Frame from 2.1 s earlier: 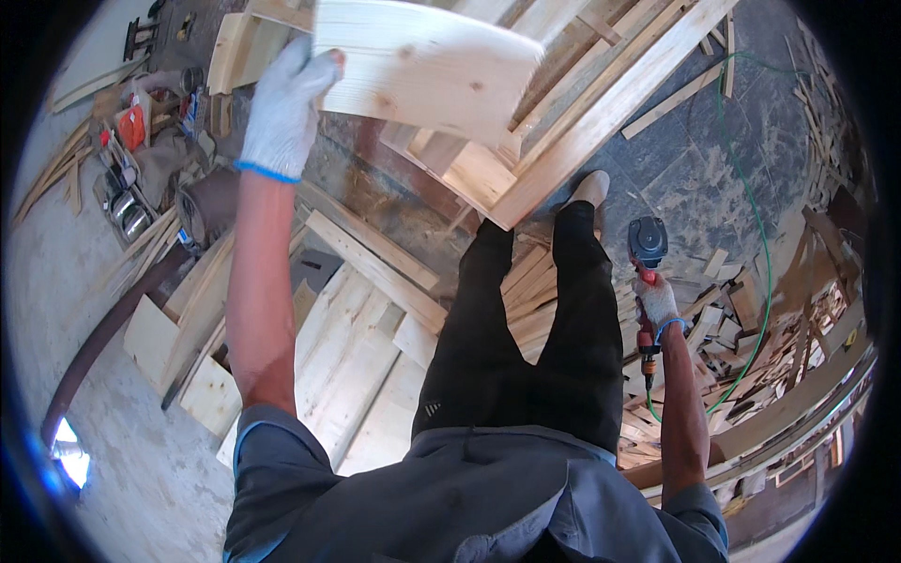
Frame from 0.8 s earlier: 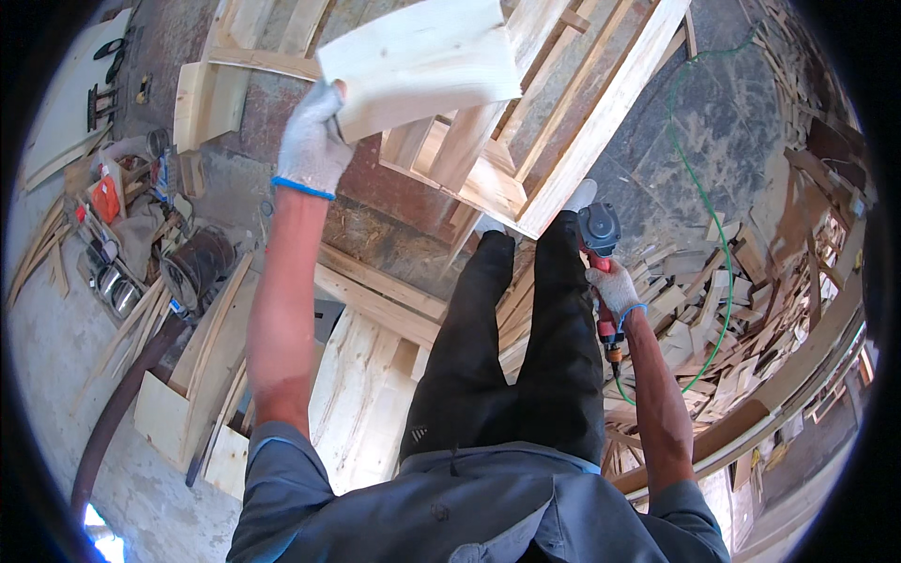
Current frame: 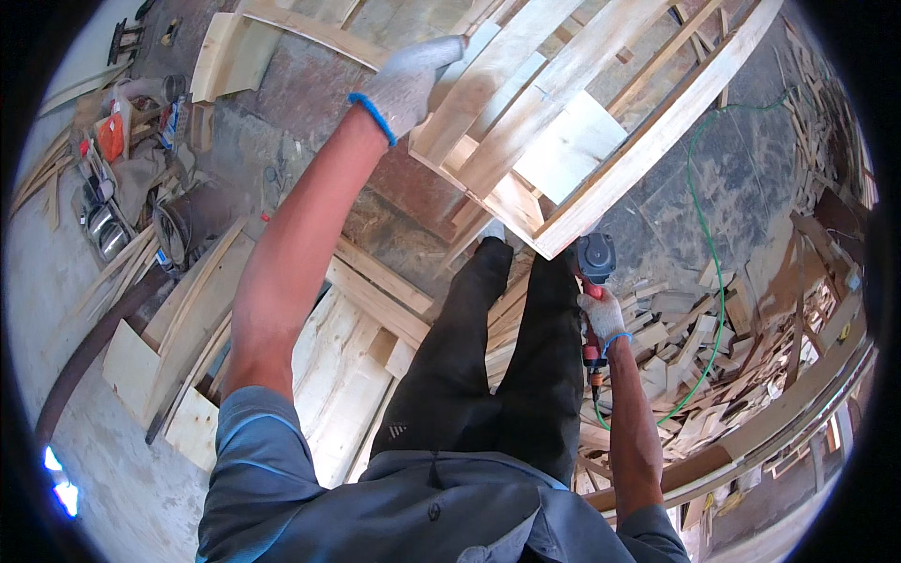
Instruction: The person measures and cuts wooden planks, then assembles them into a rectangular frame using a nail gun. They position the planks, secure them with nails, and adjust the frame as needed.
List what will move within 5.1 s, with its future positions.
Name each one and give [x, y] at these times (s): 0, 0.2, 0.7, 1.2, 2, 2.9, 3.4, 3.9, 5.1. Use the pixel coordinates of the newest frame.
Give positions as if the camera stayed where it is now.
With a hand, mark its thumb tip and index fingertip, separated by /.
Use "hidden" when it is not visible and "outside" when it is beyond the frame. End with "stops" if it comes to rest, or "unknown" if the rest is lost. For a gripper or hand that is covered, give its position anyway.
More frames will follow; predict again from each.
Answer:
left hand: [457, 44]/[474, 51] [481, 48]/[498, 50] [487, 46]/[506, 50] [485, 48]/[508, 55] [494, 32]/[506, 44] [489, 33]/[495, 41] [494, 34]/[498, 42] [494, 33]/[499, 42] [487, 30]/[491, 36]

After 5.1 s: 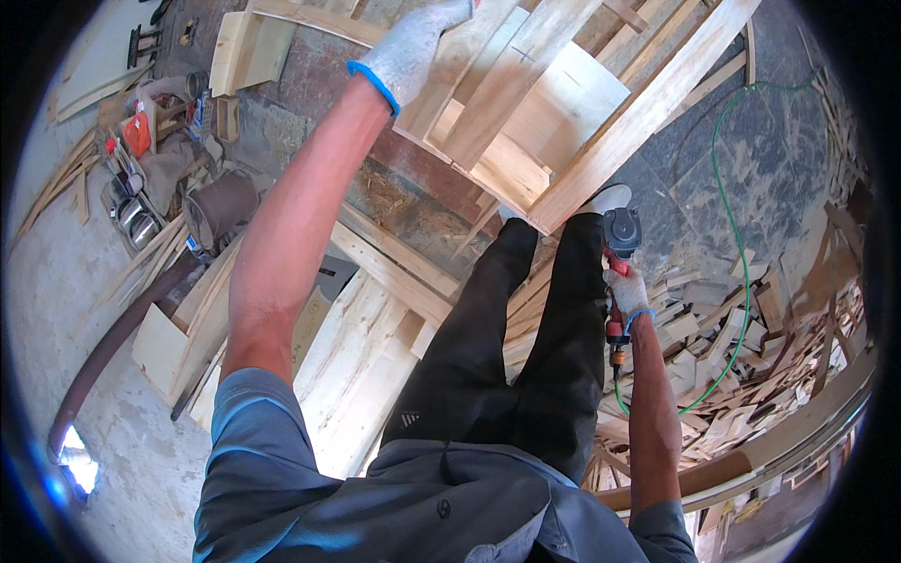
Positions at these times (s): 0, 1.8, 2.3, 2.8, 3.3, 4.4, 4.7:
pale rectangular wooden board: [541, 87] [442, 95] [382, 77] hidden hidden [527, 92] [514, 97]
red pneumatic nail gun: [619, 248] [629, 225] [609, 209] [604, 201] [606, 203] [717, 270] [716, 276]
left hand: [471, 1]/[483, 9] outside outside outside outside [468, 3]/[457, 12] outside/[465, 16]
right hand: [605, 272]/[608, 274] [648, 251]/[613, 238] [630, 238]/[589, 225] [630, 234]/[588, 228] [631, 236]/[588, 232] [646, 328]/[642, 326] [647, 321]/[645, 336]

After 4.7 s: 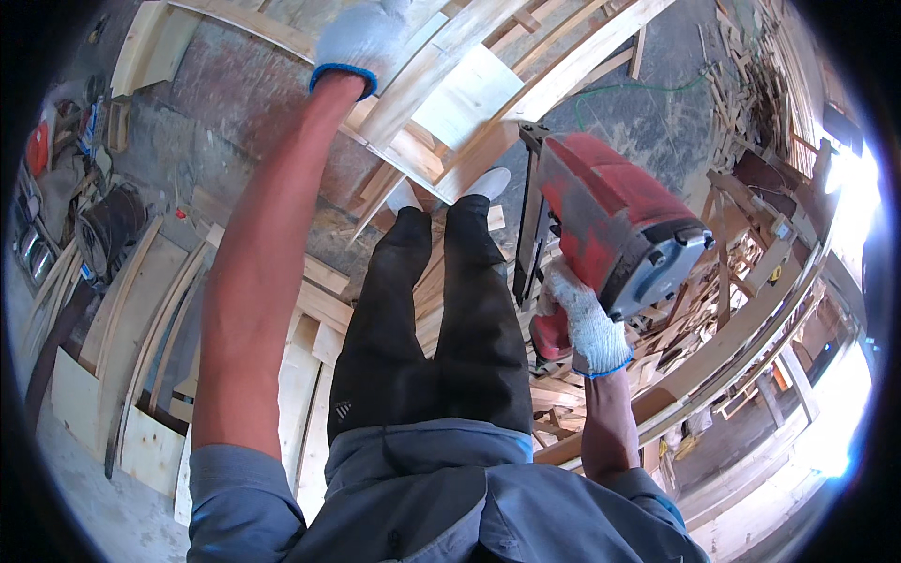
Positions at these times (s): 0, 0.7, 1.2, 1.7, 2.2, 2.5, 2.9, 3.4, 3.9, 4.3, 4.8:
pale rectangular wooden board: [445, 82] [437, 82] [421, 76] [412, 66] [401, 54] stops
red pneumatic nail gun: [605, 228] [585, 250] [586, 262] [593, 241] [613, 128] [601, 140] [568, 176] [562, 183] [580, 154] [581, 43] [565, 58]
left hand: outside/[378, 12] [404, 5]/[388, 22] [414, 13]/[401, 23] [422, 7]/[401, 31] [425, 21]/[413, 30] [425, 20]/[413, 24] [430, 6]/[415, 42] [426, 9]/[416, 39] [385, 57]/[376, 54] [388, 46]/[387, 83] [390, 45]/[389, 82]
right hand: [549, 272]/[548, 288] [529, 304]/[536, 296] [539, 317]/[546, 307] [554, 302]/[564, 287] [567, 195]/[566, 233] [550, 204]/[558, 225] [518, 248]/[528, 265] [519, 259]/[523, 269] [532, 234]/[542, 255] [530, 130]/[544, 170] [529, 149]/[542, 185]

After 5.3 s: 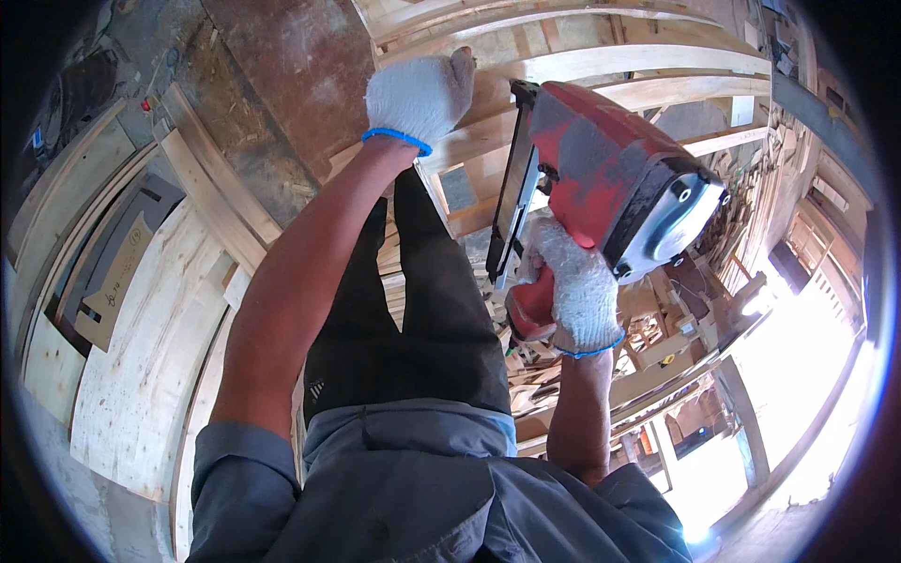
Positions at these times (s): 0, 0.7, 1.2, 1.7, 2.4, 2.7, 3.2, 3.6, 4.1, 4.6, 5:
red pneumatic nail gun: [605, 190] [571, 218] [569, 213] [537, 218] [533, 216] [522, 225] [526, 217] [501, 218] [482, 330] [482, 313] [557, 289]
left hand: [463, 62]/[440, 82] [554, 80]/[517, 63] [558, 85]/[521, 67] [570, 86]/[540, 68] [570, 85]/[538, 67] [569, 88]/[538, 67] [568, 81]/[547, 67] [566, 84]/[531, 61] [467, 39]/[450, 43] [436, 27]/[402, 55] [339, 29]/[329, 18]
right hand: [536, 232]/[533, 258] [504, 279]/[506, 303] [492, 279]/[488, 270] [549, 278]/[559, 227] [537, 280]/[541, 190] [526, 271]/[533, 171] [524, 263]/[536, 170] [513, 244]/[528, 179] [489, 359]/[511, 300] [479, 344]/[485, 331] [570, 309]/[571, 290]

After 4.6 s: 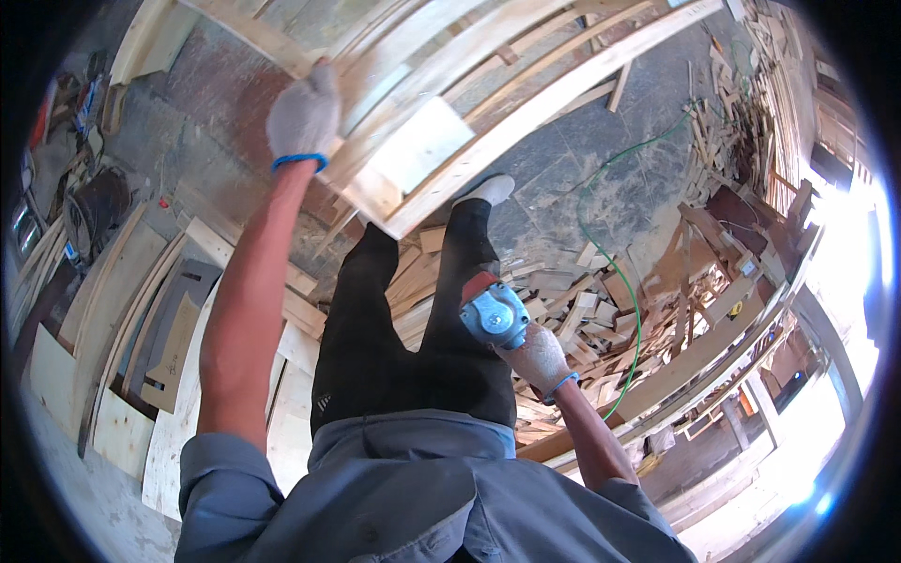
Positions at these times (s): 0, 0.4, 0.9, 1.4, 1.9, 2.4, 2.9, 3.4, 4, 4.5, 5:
red pneumatic nail gun: [493, 310] [551, 270] [641, 232] [622, 125] [626, 134] hidden hidden hidden hidden hidden hidden
short narrow wooden strip: [621, 82] [621, 82] [621, 82] [621, 82] [621, 82] [618, 66] [631, 50] [645, 73] [675, 43] [709, 103] [691, 82]
left hand: [325, 61]/[322, 95] [263, 97]/[257, 91] [358, 57]/[333, 45] [440, 74]/[409, 61] unknown
right hand: [495, 342]/[503, 327] [590, 282]/[588, 261] [664, 246]/[663, 240] [644, 139]/[647, 139] [630, 143]/[644, 126] [615, 77]/[615, 65] [613, 77]/[608, 70] [620, 84]/[619, 79] [667, 45]/[670, 43] [712, 100]/[718, 83] [679, 72]/[686, 63]

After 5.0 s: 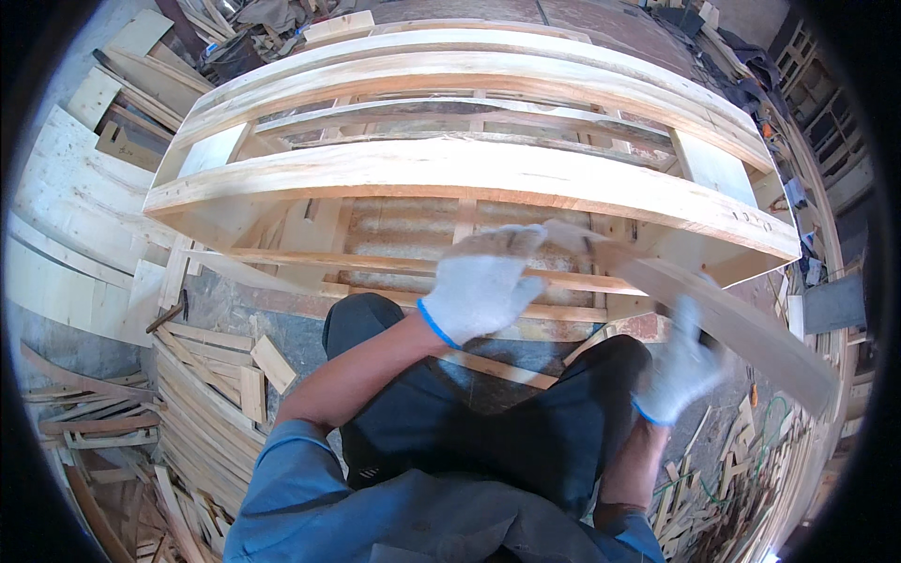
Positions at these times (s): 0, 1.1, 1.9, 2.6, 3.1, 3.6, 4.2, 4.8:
short narrow wooden strip: [697, 298] [470, 163] [459, 137] [441, 98] [429, 111] [468, 121] [461, 112] [419, 65]
left hand: [538, 282]/[534, 234] [468, 146]/[451, 141] [465, 143]/[457, 135] [481, 140]/[466, 134] [429, 212]/[416, 191] [386, 267]/[380, 246] [372, 262]/[367, 245] [392, 262]/[385, 249]
right hand: [684, 297]/[701, 284] [445, 300]/[447, 274] [466, 202]/[473, 201] [463, 157]/[463, 154] [470, 186]/[467, 182] [517, 281]/[511, 278] [500, 251]/[494, 251] [458, 168]/[455, 175]

